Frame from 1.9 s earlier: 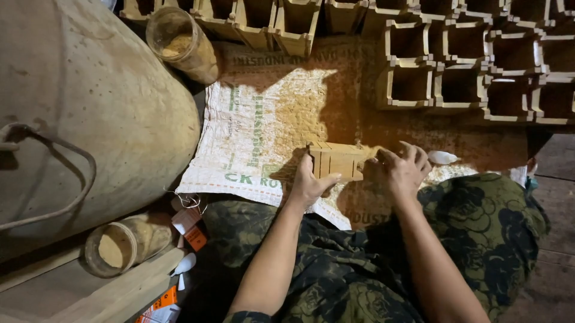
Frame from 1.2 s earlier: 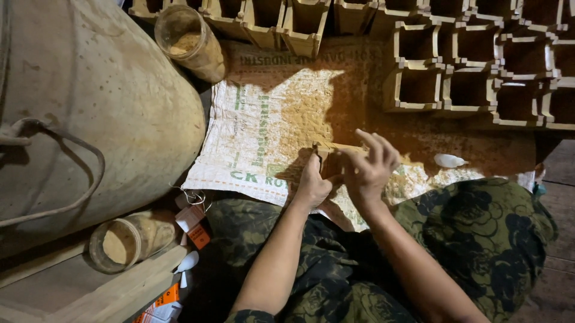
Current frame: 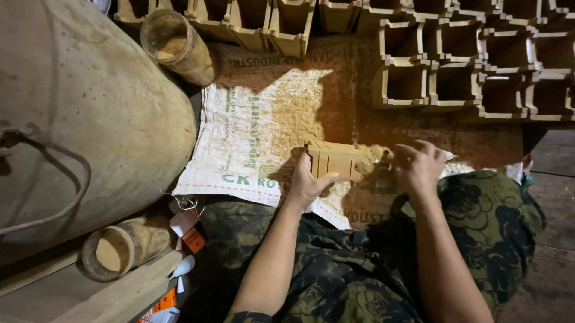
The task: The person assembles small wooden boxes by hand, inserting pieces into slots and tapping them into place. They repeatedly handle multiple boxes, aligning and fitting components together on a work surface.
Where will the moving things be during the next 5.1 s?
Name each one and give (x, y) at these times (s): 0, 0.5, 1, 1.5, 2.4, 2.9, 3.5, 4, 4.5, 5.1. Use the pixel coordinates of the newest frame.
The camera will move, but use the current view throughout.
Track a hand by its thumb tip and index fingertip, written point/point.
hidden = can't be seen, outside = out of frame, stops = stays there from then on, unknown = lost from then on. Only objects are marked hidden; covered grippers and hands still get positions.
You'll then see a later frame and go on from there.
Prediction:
left hand: (338, 176)/(324, 155) (341, 179)/(325, 157) (335, 178)/(326, 158) (333, 166)/(328, 153) (328, 175)/(323, 162) (331, 173)/(326, 158) (329, 176)/(321, 158) (338, 177)/(318, 162) (336, 177)/(319, 161) (331, 178)/(316, 164)
right hand: (397, 162)/(397, 147) (384, 157)/(386, 153) (318, 151)/(320, 147) (314, 176)/(312, 153) (317, 175)/(316, 149) (316, 175)/(314, 153) (326, 176)/(325, 156) (338, 174)/(339, 151) (353, 153)/(361, 135) (398, 153)/(395, 145)

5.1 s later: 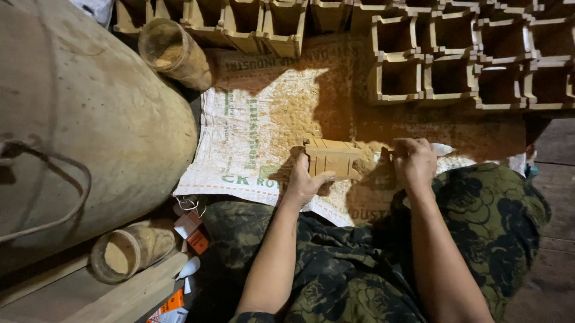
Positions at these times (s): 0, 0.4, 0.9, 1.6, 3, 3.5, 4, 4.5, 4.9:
left hand: (332, 180)/(316, 166) (331, 178)/(316, 162) (332, 177)/(318, 159) (330, 178)/(315, 162) (333, 176)/(318, 162) (334, 176)/(316, 163) (333, 176)/(316, 163) (338, 174)/(320, 159) (334, 174)/(319, 151)
right hand: (400, 152)/(396, 144) (380, 151)/(380, 150) (354, 162)/(366, 151) (356, 162)/(364, 146) (385, 155)/(387, 153) (358, 152)/(364, 146) (355, 153)/(362, 141) (388, 148)/(385, 148) (371, 140)/(372, 139)

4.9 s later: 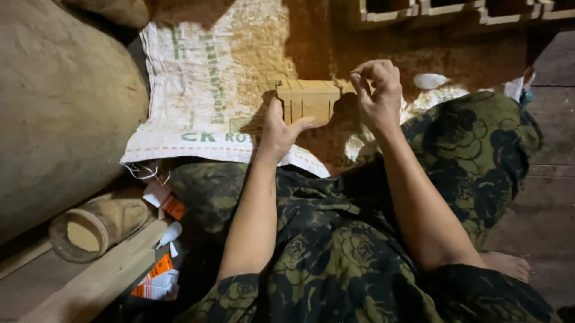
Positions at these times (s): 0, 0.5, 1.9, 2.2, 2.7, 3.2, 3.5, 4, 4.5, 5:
small slotted wooden box: (308, 101) (305, 97) (312, 102) (314, 101) (310, 99) (313, 97) (312, 98) (318, 103) stops
left hand: (313, 122)/(294, 96) (319, 119)/(297, 90) (311, 124)/(293, 104) (311, 127)/(295, 106) (316, 119)/(301, 99) (316, 114)/(301, 85) (321, 118)/(303, 98) (319, 125)/(301, 103) (318, 125)/(302, 99) (316, 119)/(303, 92)
right hand: (354, 76)/(355, 75) (332, 88)/(333, 88) (371, 81)/(375, 77) (369, 80)/(374, 82) (313, 113)/(316, 95) (296, 119)/(303, 88) (311, 109)/(310, 87) (371, 87)/(378, 80) (353, 78)/(356, 84) (307, 118)/(307, 98)

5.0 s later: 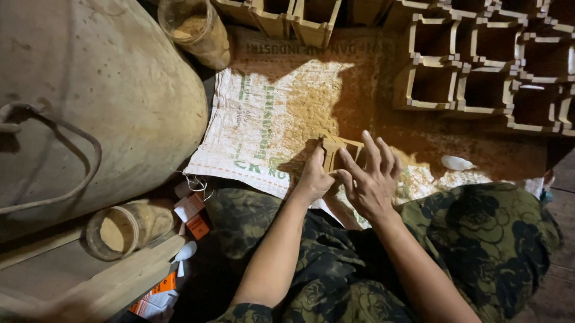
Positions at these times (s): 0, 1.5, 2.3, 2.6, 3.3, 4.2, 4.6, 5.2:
right hand: (338, 169)/(341, 152) (382, 150)/(382, 131) (368, 158)/(377, 151) (362, 158)/(376, 143) (394, 154)/(397, 152) (373, 151)/(380, 146) (373, 150)/(382, 144) (374, 164)/(386, 144)

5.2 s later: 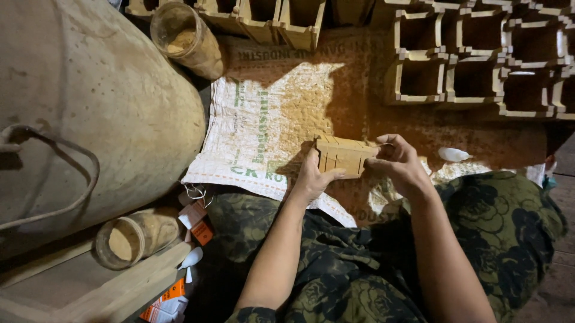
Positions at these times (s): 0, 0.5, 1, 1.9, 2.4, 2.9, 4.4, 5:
small white glue bottle: (454, 155) (454, 155) (454, 155) (454, 155) (454, 155) (454, 155) (340, 162) (336, 163)
left hand: (346, 175)/(333, 152) (342, 174)/(330, 153) (351, 175)/(337, 155) (340, 176)/(327, 158) (344, 175)/(331, 153) (349, 175)/(335, 149) (305, 143)/(309, 135) (302, 149)/(314, 136)
right hand: (369, 163)/(380, 142) (393, 155)/(397, 155) (356, 152)/(367, 148) (402, 149)/(399, 148) (360, 139)/(367, 135) (393, 126)/(395, 127) (338, 168)/(344, 157) (338, 166)/(340, 160)

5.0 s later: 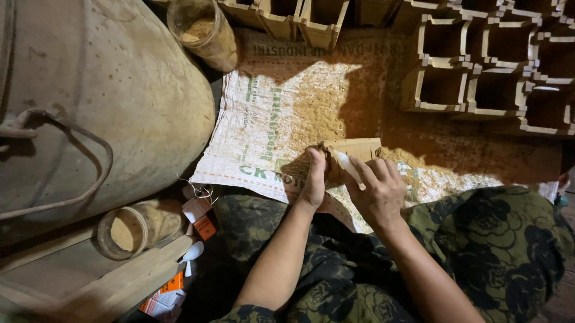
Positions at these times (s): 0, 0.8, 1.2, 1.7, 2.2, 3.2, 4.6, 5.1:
small white glue bottle: (348, 165) (343, 166) (343, 166) (343, 167) (351, 167) (366, 166) (386, 164) (439, 144)
left hand: (313, 149)/(325, 136) (320, 151)/(325, 137) (325, 152)/(330, 136) (324, 149)/(331, 132) (321, 148)/(326, 137) (309, 150)/(322, 145) (314, 148)/(324, 139) (342, 153)/(334, 137)
right hand: (349, 169)/(351, 162) (344, 168)/(347, 163) (346, 169)/(348, 165) (348, 170)/(350, 165) (352, 168)/(354, 164) (373, 166)/(373, 163) (389, 166)/(391, 161) (433, 149)/(446, 140)

